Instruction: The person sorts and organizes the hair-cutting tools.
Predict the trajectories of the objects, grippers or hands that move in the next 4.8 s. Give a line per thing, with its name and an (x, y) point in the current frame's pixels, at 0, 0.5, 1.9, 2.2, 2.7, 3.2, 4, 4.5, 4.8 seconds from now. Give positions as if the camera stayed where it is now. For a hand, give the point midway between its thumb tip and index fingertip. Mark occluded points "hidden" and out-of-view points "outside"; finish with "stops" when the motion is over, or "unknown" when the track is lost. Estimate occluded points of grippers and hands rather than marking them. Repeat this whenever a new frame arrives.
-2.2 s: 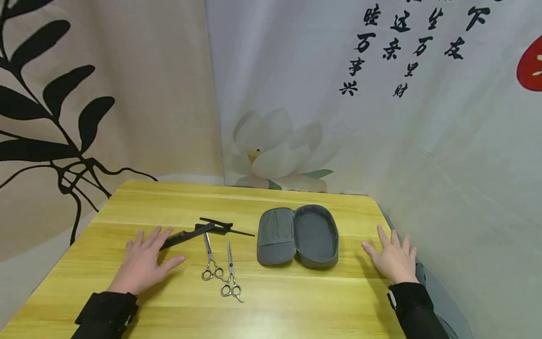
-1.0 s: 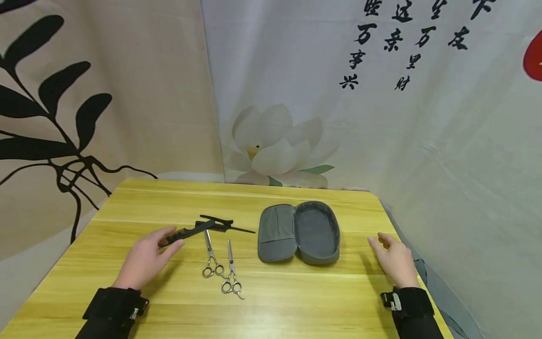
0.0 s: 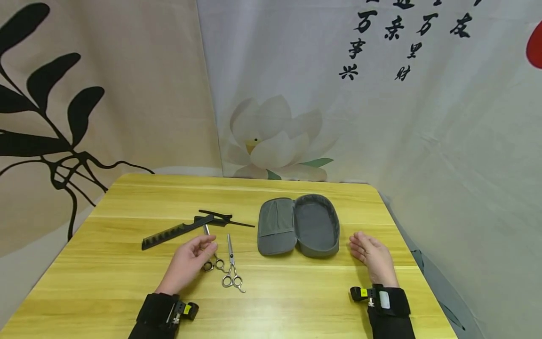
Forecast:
slim black comb: (175, 231) (175, 231) (177, 231) (180, 231) (181, 228) (181, 228) (213, 228) (229, 236) (244, 242)
left hand: (213, 240) (213, 241) (169, 237) (169, 241) (171, 243) (170, 242) (202, 228) (223, 234) (235, 240)
right hand: (354, 232) (345, 226) (287, 250) (286, 252) (285, 254) (284, 255) stops

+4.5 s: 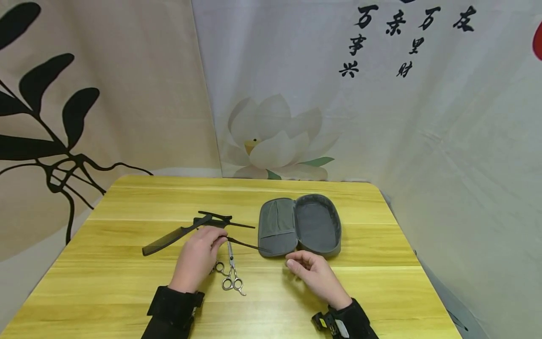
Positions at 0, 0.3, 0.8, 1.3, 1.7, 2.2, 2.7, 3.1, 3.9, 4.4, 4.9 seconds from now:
slim black comb: (229, 239) (244, 246) (254, 252) stops
left hand: (223, 236) (235, 242) (244, 248) (244, 248) (245, 248) (247, 248) (247, 249) (248, 248) (243, 236) (231, 227) (236, 239)
right hand: (284, 261) (283, 260) (279, 266) (276, 270) (276, 270) (277, 271) stops

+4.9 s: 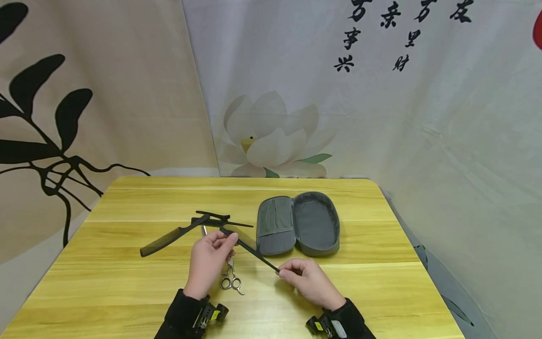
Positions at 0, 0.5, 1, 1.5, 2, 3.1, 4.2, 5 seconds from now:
slim black comb: (252, 250) (255, 251) (257, 252) (263, 247) (278, 230) (314, 218) (311, 219) (310, 222)
left hand: (232, 238) (239, 241) (249, 247) (263, 258) (264, 264) stops
right hand: (275, 274) (274, 275) (274, 277) (277, 271) (291, 257) (321, 235) (315, 238) (315, 244)

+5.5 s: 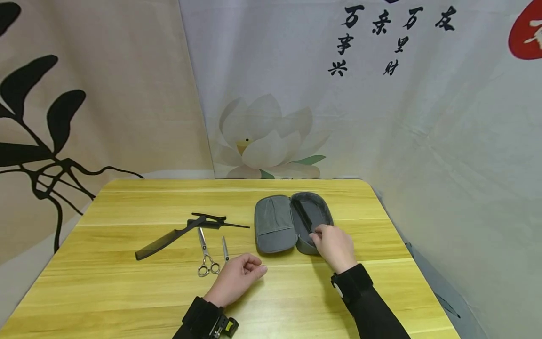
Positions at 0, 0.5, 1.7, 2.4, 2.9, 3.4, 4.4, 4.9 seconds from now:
wide black comb with handle: (171, 237) (171, 237) (171, 233) (175, 231) (174, 226) (207, 226) (248, 256) (256, 258)
left hand: (261, 267) (262, 267) (169, 232) (170, 235) (171, 231) (206, 231) (244, 259) (250, 260)
right hand: (308, 235) (310, 238) (294, 251) (290, 254) (289, 254) (286, 257) (273, 269) (273, 272)

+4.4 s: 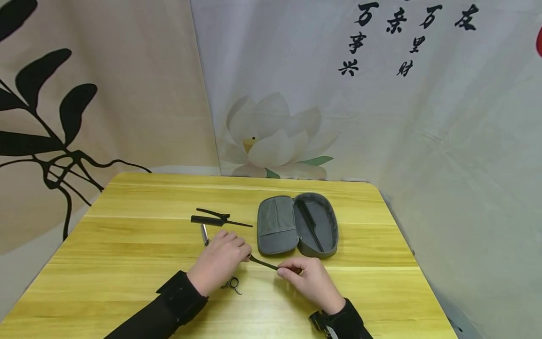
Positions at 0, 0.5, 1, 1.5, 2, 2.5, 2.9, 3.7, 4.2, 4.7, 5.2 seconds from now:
wide black comb with handle: (249, 256) (256, 259) (258, 251) (257, 248) (261, 248) (268, 249) (306, 229) (320, 229) stops
left hand: (245, 258) (251, 260) (251, 236) (237, 233) (245, 238) (251, 238) (258, 249) (260, 252) (257, 247) (265, 250) (264, 250)
right hand: (274, 271) (273, 273) (278, 269) (278, 269) (276, 275) (282, 276) (308, 248) (319, 237) (318, 238) (313, 241) (312, 245)

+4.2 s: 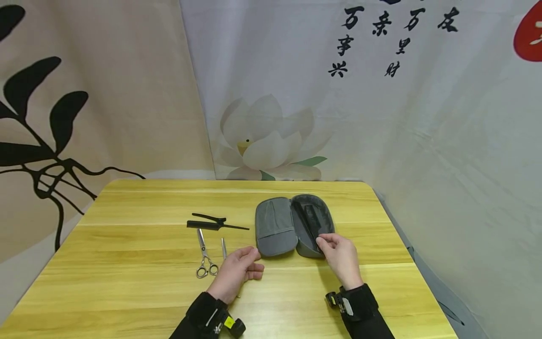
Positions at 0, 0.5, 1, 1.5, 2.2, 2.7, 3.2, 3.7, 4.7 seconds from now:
left hand: (254, 249) (262, 252) (261, 252) (261, 252) (261, 253) (261, 253) (261, 254) (242, 235) (227, 222)
right hand: (314, 238) (310, 240) (308, 245) (305, 249) (305, 251) (305, 251) (305, 250) (307, 249) (296, 251)

